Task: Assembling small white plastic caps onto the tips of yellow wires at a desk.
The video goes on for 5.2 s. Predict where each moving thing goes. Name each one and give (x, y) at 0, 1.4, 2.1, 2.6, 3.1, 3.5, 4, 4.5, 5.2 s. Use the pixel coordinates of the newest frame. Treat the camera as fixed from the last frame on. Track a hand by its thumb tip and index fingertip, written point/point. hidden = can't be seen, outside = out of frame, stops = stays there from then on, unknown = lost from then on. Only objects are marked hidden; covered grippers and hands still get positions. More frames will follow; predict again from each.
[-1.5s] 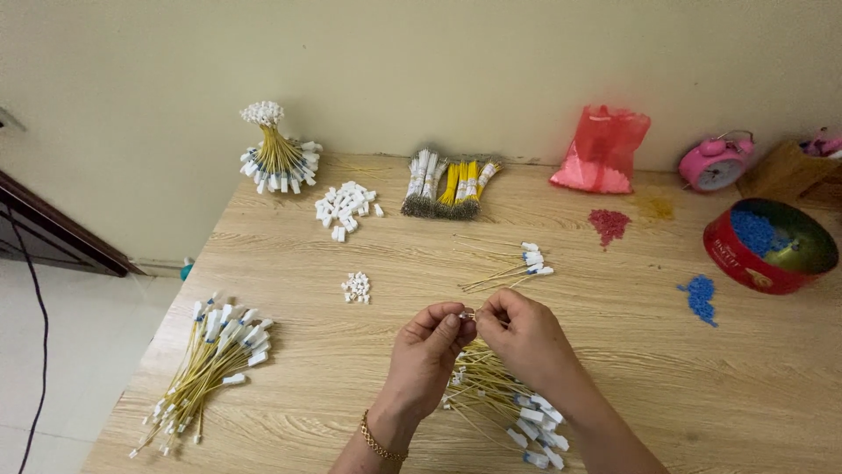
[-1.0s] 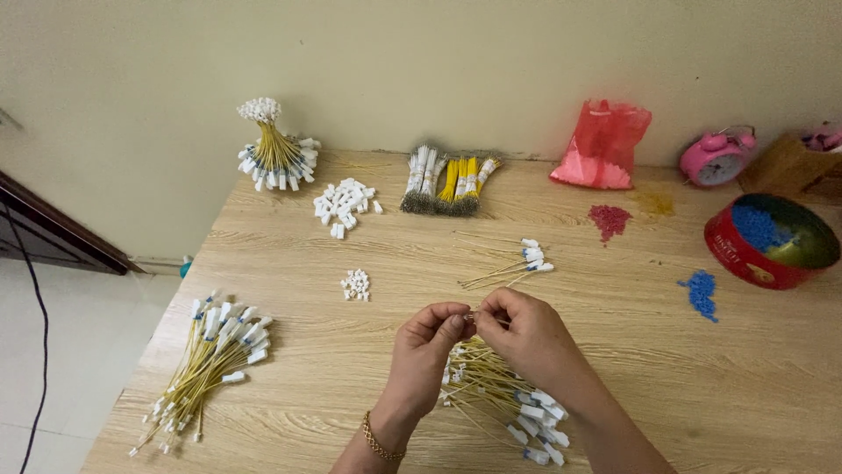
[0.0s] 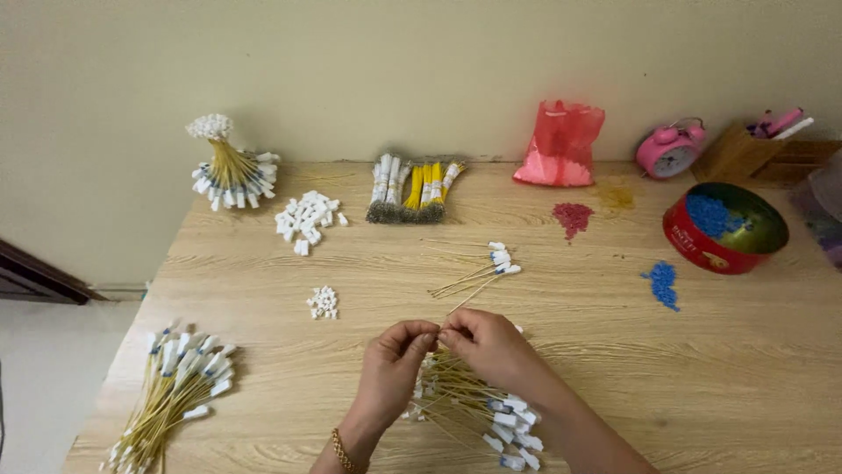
yellow wire with white and blue connector: (476, 332) (435, 356) hidden hidden hidden hidden hidden hidden hidden
yellow wire with white and blue connector: (476, 290) (469, 332) (474, 341) (476, 342) (471, 337) (475, 331) (483, 334) (483, 340) (484, 341)
small white plastic cap: hidden hidden hidden hidden hidden hidden (320, 314) (435, 329) (441, 337)
left hand: (429, 338)/(435, 332) (419, 344)/(424, 348) (422, 342)/(434, 338) (427, 341)/(435, 337) (412, 335)/(415, 331) (336, 319)/(325, 316) (331, 320)/(325, 319) (418, 330)/(427, 322) (425, 337)/(435, 328)
right hand: (447, 330)/(452, 334) (517, 330)/(526, 313) (456, 341)/(458, 341) (456, 343)/(456, 347) (448, 338)/(448, 338) (453, 334)/(455, 337) (460, 333)/(460, 337) (458, 343)/(460, 347) (458, 344)/(463, 343)

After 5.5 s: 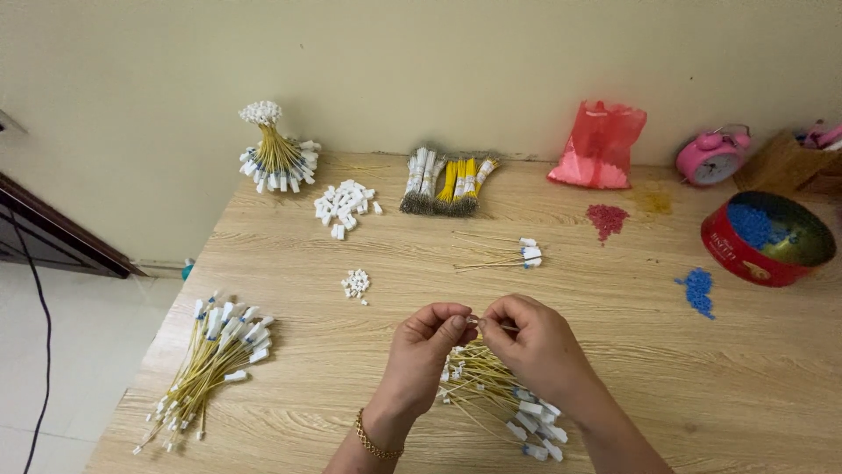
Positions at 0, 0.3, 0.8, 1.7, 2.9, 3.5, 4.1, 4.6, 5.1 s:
yellow wire with white and blue connector: (509, 327) (507, 326) (477, 333) (477, 333) hidden hidden hidden hidden hidden
yellow wire with white and blue connector: (499, 265) (499, 265) (502, 263) (463, 312) (494, 330) (499, 325) (497, 318) (505, 320) (514, 321)
small white plastic cap: (364, 302) (364, 302) (364, 302) (364, 302) (364, 302) (364, 302) (360, 300) (357, 299) (405, 297)
left hand: (460, 318)/(468, 313) (467, 322)/(474, 318) (450, 324)/(450, 316) (480, 311)/(478, 317) (456, 327)/(465, 324) (457, 322)/(466, 315) (388, 308)/(383, 303) (371, 305)/(362, 302) (403, 300)/(407, 294)
right hand: (485, 325)/(491, 325) (481, 322)/(486, 326) (538, 266)/(546, 258) (589, 309)/(588, 301) (476, 329)/(477, 330) (480, 321)/(479, 329) (479, 320)/(479, 323) (485, 319)/(483, 324) (491, 323)/(490, 327)

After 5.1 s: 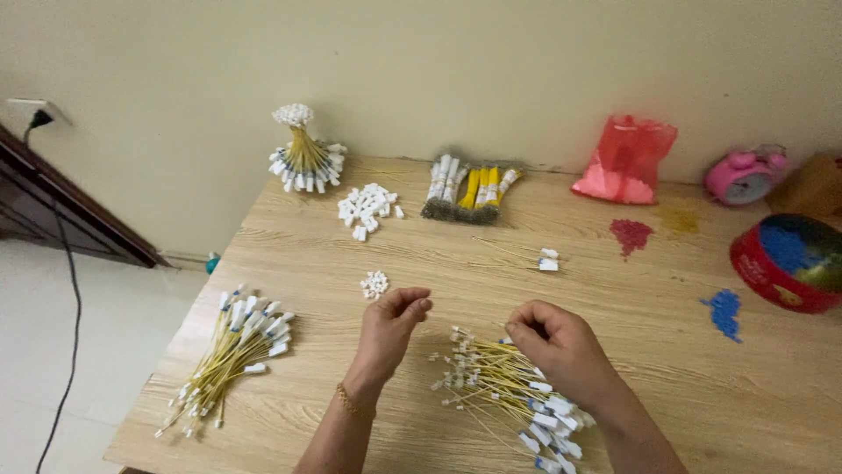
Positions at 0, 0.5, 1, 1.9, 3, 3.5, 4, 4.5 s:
yellow wire with white and blue connector: (535, 330) (530, 337) (532, 337) (530, 341) (499, 340) hidden hidden hidden
yellow wire with white and blue connector: (520, 263) (520, 263) (520, 263) (520, 263) (524, 272) (505, 337) (495, 340) (527, 345)
small white plastic cap: (426, 300) (482, 326) (489, 331) (496, 334) hidden hidden hidden hidden
left hand: (425, 304)/(428, 298) (474, 329)/(483, 318) (480, 334)/(488, 323) (484, 338)/(491, 329) (486, 311)/(485, 286) (521, 342)/(521, 339) (483, 342)/(488, 346) (488, 342)/(491, 342)
right hand: (512, 331)/(511, 335) (506, 338)/(508, 344) (509, 339)/(511, 344) (502, 342)/(511, 343) (547, 288)/(555, 282) (549, 335)/(547, 314) (536, 326)/(538, 307) (504, 338)/(503, 343)

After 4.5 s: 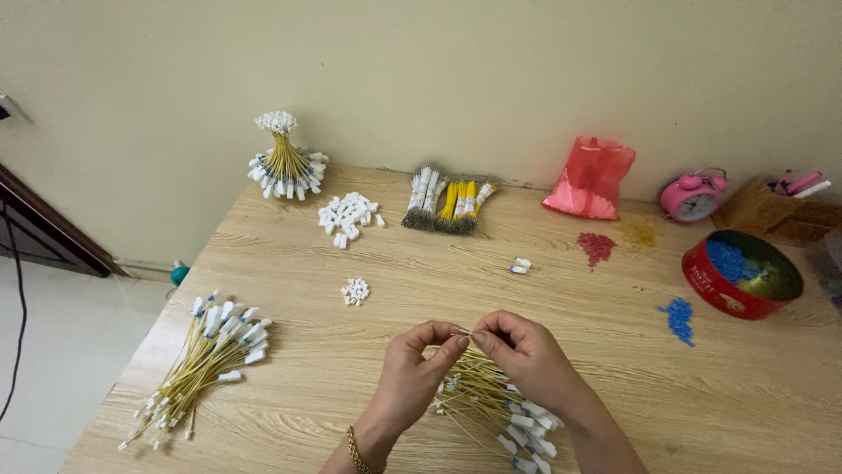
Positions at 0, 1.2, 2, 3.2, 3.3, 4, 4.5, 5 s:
yellow wire with white and blue connector: (499, 342) (492, 326) (509, 334) (507, 340) (507, 341) (507, 339) (510, 339) (502, 320)
small white plastic cap: hidden (358, 297) (466, 330) (463, 332) (464, 331) (468, 333) (475, 335) hidden
left hand: (462, 341)/(465, 341) (364, 303)/(356, 302) (460, 336)/(460, 329) (454, 333)/(461, 328) (455, 334)/(461, 327) (458, 334)/(465, 327) (465, 336)/(470, 330) (450, 334)/(452, 328)
right hand: (477, 337)/(476, 342) (471, 326)/(470, 328) (486, 332)/(486, 338) (484, 339)/(486, 344) (484, 339)/(486, 345) (485, 340)/(490, 342) (485, 339)/(490, 343) (502, 298)/(503, 295)

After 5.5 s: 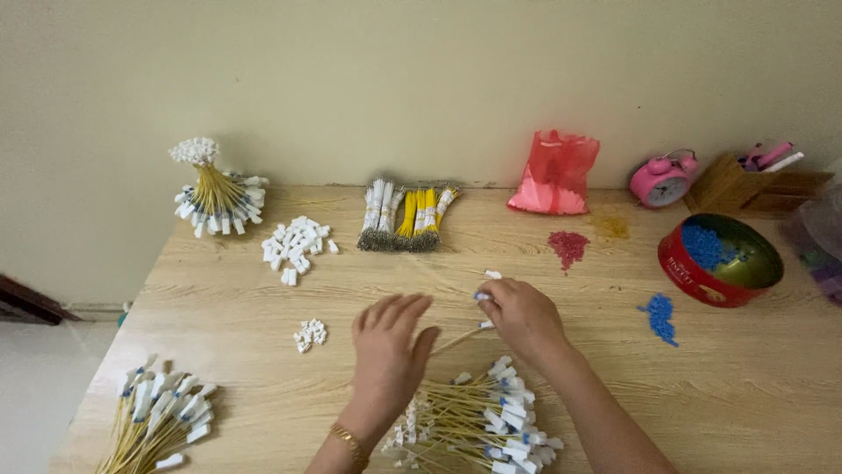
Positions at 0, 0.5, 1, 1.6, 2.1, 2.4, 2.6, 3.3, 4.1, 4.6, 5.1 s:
yellow wire with white and blue connector: (454, 290) (460, 357) (472, 371) (466, 367) (468, 356) (462, 347) (461, 346) (472, 361) (475, 369) (469, 356) (455, 342)
small white plastic cap: hidden hidden hidden hidden hidden hidden (318, 333) (421, 363) (428, 372) (435, 370) (424, 356)
left hand: (433, 331)/(426, 306) (444, 363)/(442, 357) (428, 374)/(434, 372) (416, 368)/(425, 358) (400, 357)/(399, 343) (325, 346)/(314, 338) (327, 337)/(321, 334) (411, 363)/(414, 355) (421, 379)/(427, 368) (426, 377)/(432, 367) (425, 355)/(427, 347)
right hand: (484, 304)/(487, 295) (496, 361)/(495, 343) (441, 381)/(445, 370) (447, 370)/(443, 366) (445, 359)/(445, 360) (441, 350)/(442, 353) (438, 351)/(440, 354) (448, 368)/(451, 373) (451, 384)/(455, 385) (444, 381)/(451, 384) (471, 307)/(474, 304)

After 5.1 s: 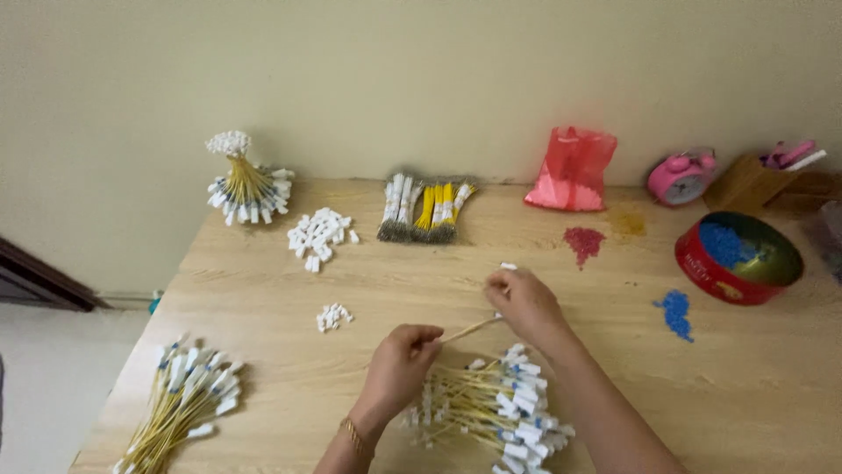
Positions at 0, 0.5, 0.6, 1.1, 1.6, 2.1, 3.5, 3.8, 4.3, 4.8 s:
yellow wire with white and blue connector: (483, 262) (472, 271) (465, 283) (481, 335) (479, 348) (478, 346) (482, 328) (485, 332) (491, 342) (491, 346)
small white plastic cap: hidden hidden hidden hidden hidden hidden hidden (406, 320) (447, 346) (450, 350)
left hand: (438, 341)/(440, 333) (432, 321)/(425, 300) (446, 312)/(437, 283) (437, 344)/(440, 346) (436, 351)/(441, 351) (439, 345)/(447, 344) (357, 318)/(355, 317) (400, 323)/(407, 318) (433, 347)/(445, 342) (433, 348)/(446, 346)
right hand: (484, 297)/(487, 294) (501, 279)/(503, 272) (494, 293)/(497, 284) (523, 342)/(526, 319) (449, 355)/(453, 349) (459, 350)/(457, 345) (460, 328)/(462, 334) (462, 332)/(462, 338) (468, 351)/(469, 357) (469, 357)/(473, 360)

